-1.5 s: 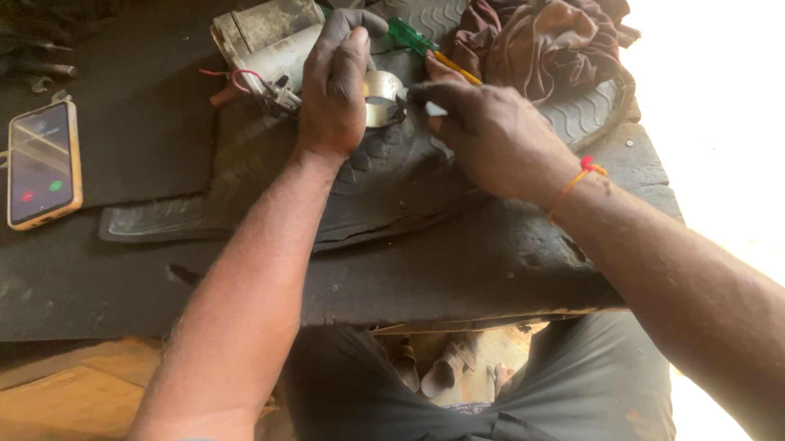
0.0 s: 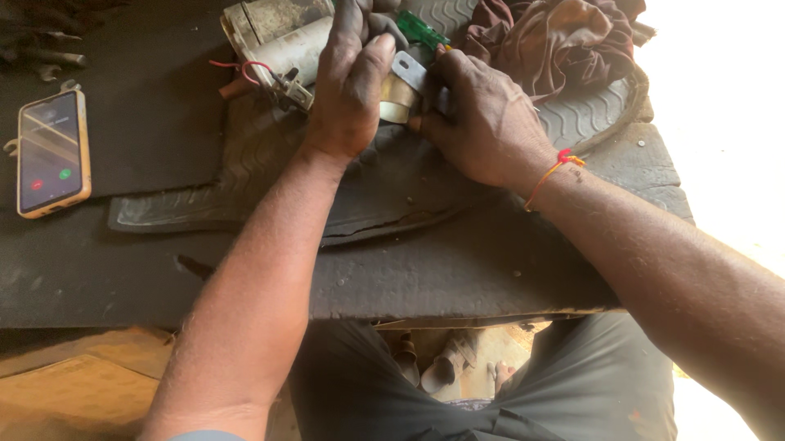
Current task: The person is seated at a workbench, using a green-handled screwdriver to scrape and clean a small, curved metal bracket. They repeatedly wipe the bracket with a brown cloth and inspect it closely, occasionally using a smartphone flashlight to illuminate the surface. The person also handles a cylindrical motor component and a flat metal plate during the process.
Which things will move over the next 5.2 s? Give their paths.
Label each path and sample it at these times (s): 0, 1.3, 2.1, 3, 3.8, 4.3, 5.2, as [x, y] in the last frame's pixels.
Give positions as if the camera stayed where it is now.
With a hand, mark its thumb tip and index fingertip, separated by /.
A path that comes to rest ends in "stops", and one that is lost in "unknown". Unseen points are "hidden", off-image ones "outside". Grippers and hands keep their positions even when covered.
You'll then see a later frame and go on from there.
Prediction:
smartphone in orange case: [53, 153] hidden [79, 146] [72, 146] [75, 147] [72, 150] [84, 140]
right hand: [415, 121]/[437, 75] [412, 114]/[438, 69] [413, 112]/[435, 80] [412, 114]/[436, 78] [412, 115]/[436, 80] [411, 116]/[429, 70] [409, 113]/[438, 47]

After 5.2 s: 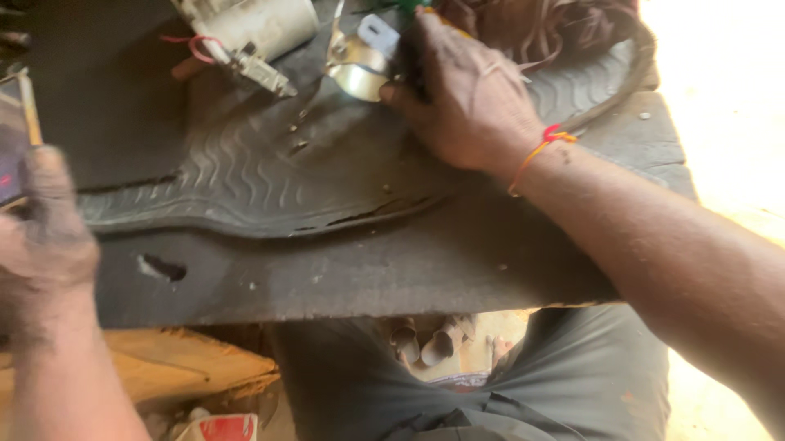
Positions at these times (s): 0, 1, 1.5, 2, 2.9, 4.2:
shiny metal ring bracket: [359, 67] [372, 91] [359, 94] [364, 92] stops
long flat metal blade: [381, 36] [441, 51] [390, 87] [388, 90] [385, 81] [391, 89]
left hand: [61, 157]/[38, 140] outside/[358, 58] outside/[364, 57] outside/[345, 56] stops
right hand: [389, 94]/[420, 14] [435, 76]/[425, 26] [420, 115]/[400, 74] [414, 115]/[396, 77] [410, 108]/[396, 69] [408, 115]/[395, 71]

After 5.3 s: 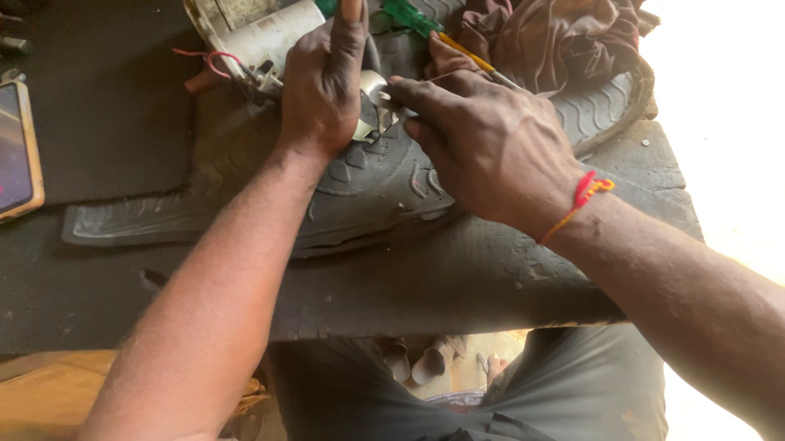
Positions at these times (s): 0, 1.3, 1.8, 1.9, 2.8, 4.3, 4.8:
shiny metal ring bracket: [373, 104] [363, 121] [371, 81] [383, 81] [388, 79] [388, 81] [381, 87]
long flat metal blade: [390, 100] [367, 86] [426, 75] [434, 73] [414, 79] [406, 80] [634, 186]
left hand: [348, 9]/[356, 63] [336, 7]/[381, 26] [338, 10]/[374, 19] [363, 29]/[383, 34] [361, 27]/[378, 39] [361, 28]/[381, 40] [360, 22]/[381, 27]
right hand: [412, 132]/[398, 87] [397, 122]/[381, 80] [440, 110]/[424, 52] [446, 104]/[431, 44] [438, 106]/[425, 70] [430, 104]/[418, 65] [415, 108]/[399, 63]

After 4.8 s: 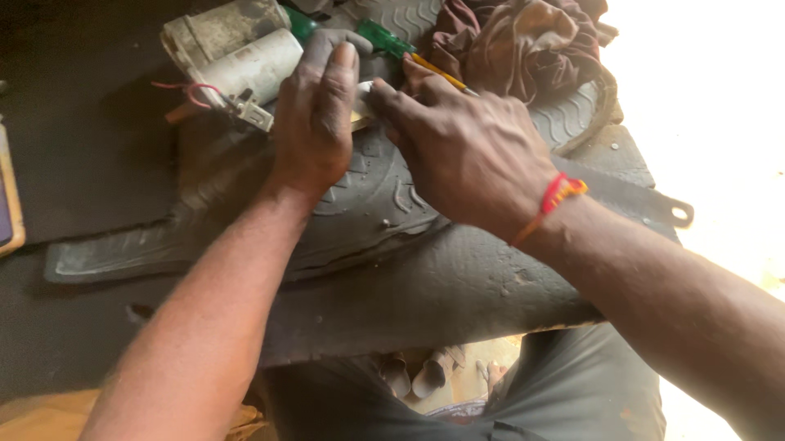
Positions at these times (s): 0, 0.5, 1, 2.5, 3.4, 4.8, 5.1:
long flat metal blade: [601, 191] [376, 104] [384, 103] [381, 110] [382, 107] [368, 103] [364, 98]
left hand: [337, 52]/[358, 55] [340, 51]/[362, 55] [339, 54]/[362, 58] [326, 59]/[353, 67] [328, 63]/[356, 71] stops
right hand: [394, 129]/[376, 88] [401, 127]/[387, 86] [407, 126]/[393, 87] [403, 131]/[389, 92] [405, 129]/[395, 96] [397, 133]/[382, 93] [395, 131]/[376, 88]

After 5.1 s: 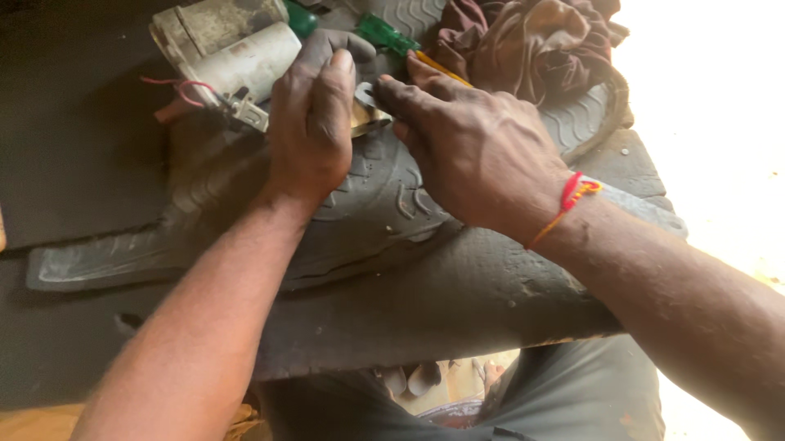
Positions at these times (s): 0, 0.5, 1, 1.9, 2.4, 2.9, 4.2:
shiny metal ring bracket: [363, 114] [366, 114] [374, 108] [359, 95] [368, 111] [384, 114] [357, 74]
long flat metal blade: [370, 96] [401, 97] [406, 62] [403, 115] [383, 122] hidden [408, 96]
left hand: [340, 55]/[364, 67] [333, 54]/[362, 67] [336, 65]/[358, 54] [265, 14]/[330, 41] [336, 40]/[329, 43] [411, 160]/[379, 46] [387, 118]/[341, 24]
right hand: [404, 132]/[384, 86] [419, 122]/[407, 78] [435, 100]/[427, 54] [408, 140]/[409, 90] [400, 156]/[420, 133] [417, 136]/[422, 111] [421, 125]/[404, 62]

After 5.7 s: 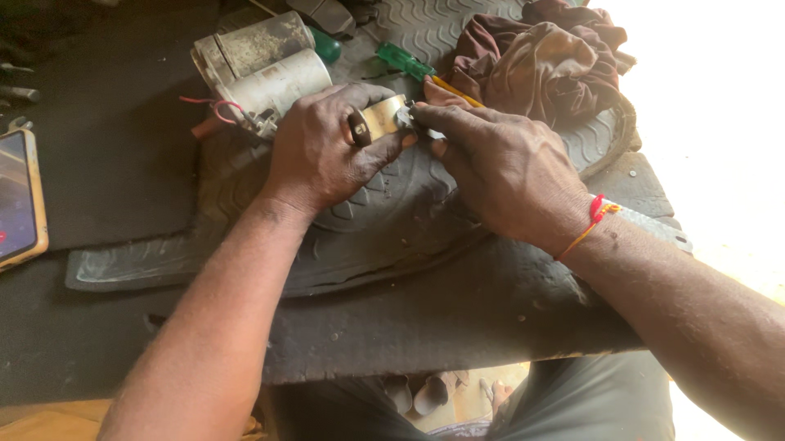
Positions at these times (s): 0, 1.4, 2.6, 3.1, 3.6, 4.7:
shiny metal ring bracket: [383, 119] [382, 109] [370, 112] [367, 109] [365, 97] [383, 141]
long flat metal blade: [423, 125] [607, 189] [592, 162] [586, 163] [584, 165] hidden
left hand: [412, 136]/[390, 98] [400, 118]/[372, 115] [373, 122]/[365, 112] [379, 123]/[373, 108] [377, 115]/[360, 104] [421, 170]/[387, 94]
right hand: [436, 147]/[418, 114] [425, 140]/[408, 103] [421, 129]/[406, 113] [420, 126]/[398, 108] [412, 125]/[387, 92] [416, 127]/[389, 114]

